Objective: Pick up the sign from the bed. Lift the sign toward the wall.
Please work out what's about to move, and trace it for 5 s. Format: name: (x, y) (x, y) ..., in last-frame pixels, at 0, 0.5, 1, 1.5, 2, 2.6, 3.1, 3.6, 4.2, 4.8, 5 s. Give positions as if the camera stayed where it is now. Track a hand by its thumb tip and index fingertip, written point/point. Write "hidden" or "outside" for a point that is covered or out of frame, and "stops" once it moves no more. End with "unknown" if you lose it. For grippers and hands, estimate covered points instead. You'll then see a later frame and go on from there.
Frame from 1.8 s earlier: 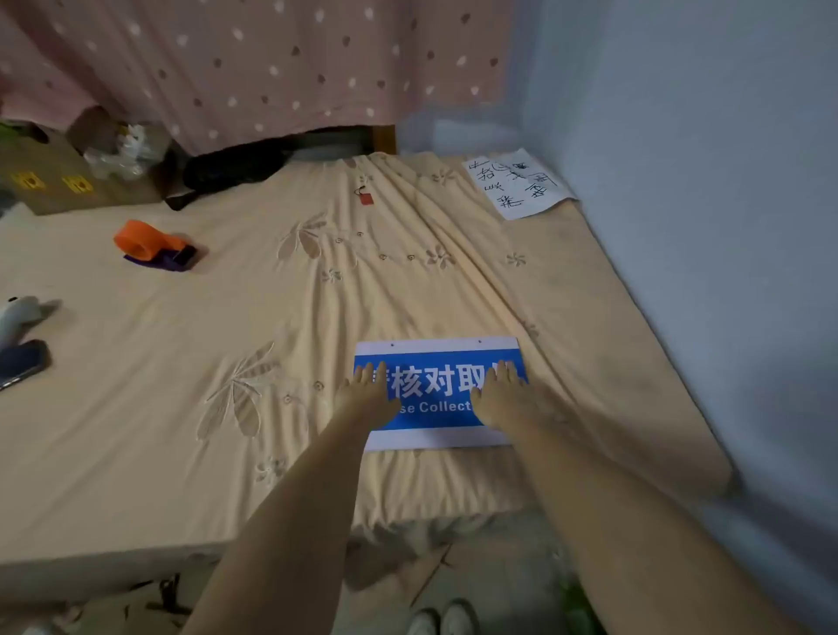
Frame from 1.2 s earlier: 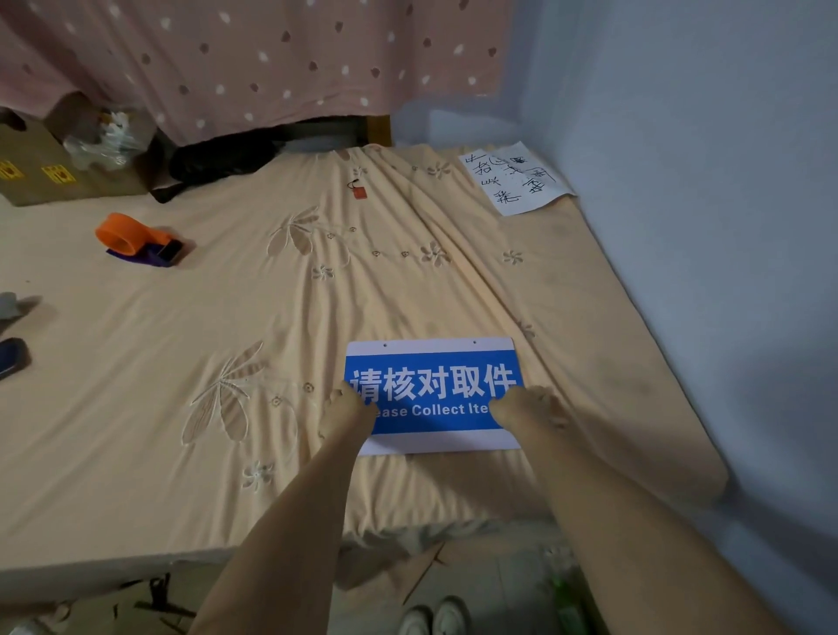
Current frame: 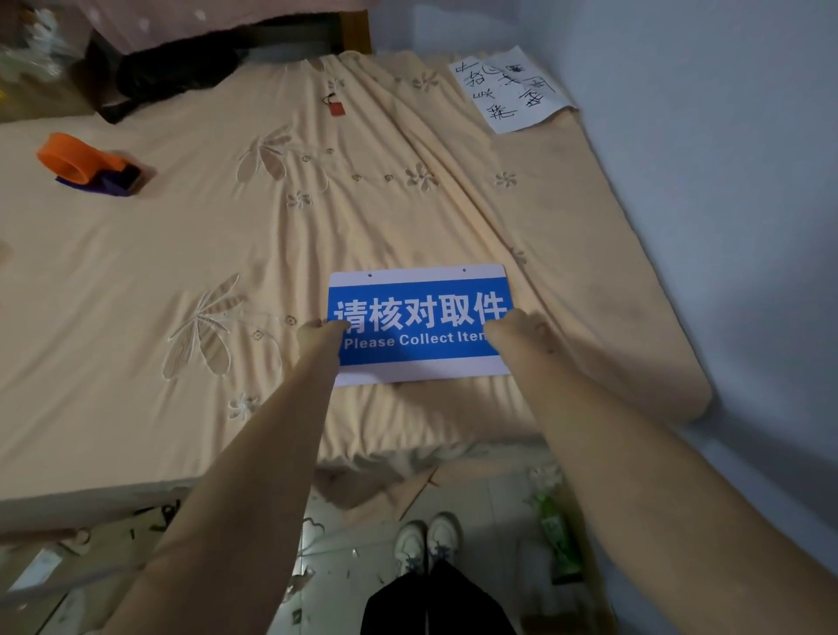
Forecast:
blue and white "Please Collect Items" sign: (420, 323) (420, 332) (418, 287) (415, 220) (445, 120) (494, 10) outside outside outside hidden hidden
left hand: (347, 326)/(345, 327) (341, 335)/(334, 320) (328, 291)/(314, 270) (309, 223)/(286, 203) (308, 123)/(285, 108) outside outside outside outside unknown
right hand: (495, 325)/(497, 332) (509, 334)/(511, 337) (525, 292)/(513, 285) (537, 231)/(534, 234) (596, 132)/(585, 137) (684, 32)/(681, 32) outside outside unknown

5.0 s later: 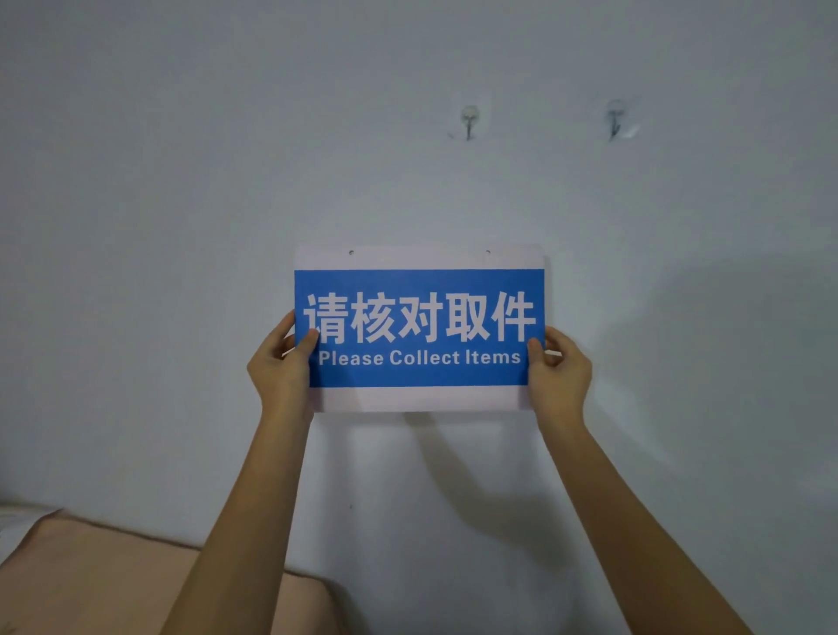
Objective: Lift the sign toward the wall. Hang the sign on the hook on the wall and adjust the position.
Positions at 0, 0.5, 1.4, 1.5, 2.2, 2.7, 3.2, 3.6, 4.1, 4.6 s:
blue and white "Please Collect Items" sign: (419, 329) (467, 280) (526, 209) (528, 207) (531, 204) (534, 212) (532, 216) (529, 216) (532, 213) (534, 210)
left hand: (313, 327)/(293, 310) (361, 273)/(339, 253) (416, 191)/(396, 176) (419, 192)/(399, 176) (419, 185)/(403, 169) (421, 200)/(406, 186) (420, 200)/(404, 186) (419, 204)/(402, 189) (448, 210)/(413, 180) (456, 210)/(414, 182)
right hand: (536, 337)/(544, 327) (587, 296)/(592, 284) (638, 225)/(645, 216) (639, 225)/(645, 215) (649, 217)/(656, 206) (654, 221)/(662, 207) (652, 226)/(661, 212) (651, 227)/(661, 215) (660, 227)/(664, 215) (666, 218)/(671, 210)

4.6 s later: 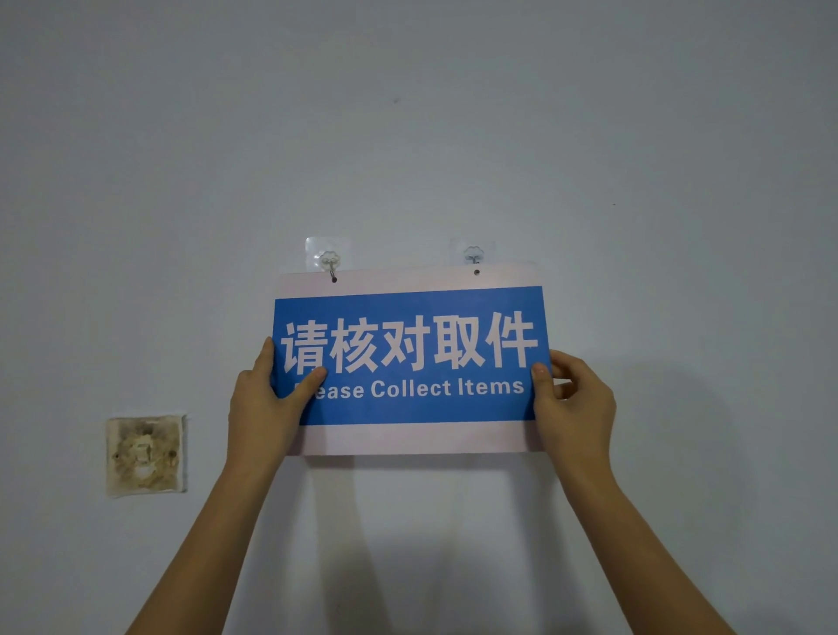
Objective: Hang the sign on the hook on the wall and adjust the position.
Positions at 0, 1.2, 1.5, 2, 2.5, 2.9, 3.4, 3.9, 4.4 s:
left hand: (321, 363)/(271, 332) (319, 363)/(264, 327) (322, 365)/(266, 330) (320, 368)/(265, 335) (323, 367)/(268, 336) (322, 368)/(264, 337) (322, 367)/(265, 338) (313, 386)/(273, 362) (298, 435)/(271, 410)
right hand: (543, 360)/(546, 349) (540, 361)/(539, 352) (538, 363)/(539, 354) (532, 365)/(537, 359) (529, 365)/(540, 357) (528, 365)/(540, 363) (525, 366)/(536, 367) (529, 382)/(535, 379) (535, 421)/(536, 415)

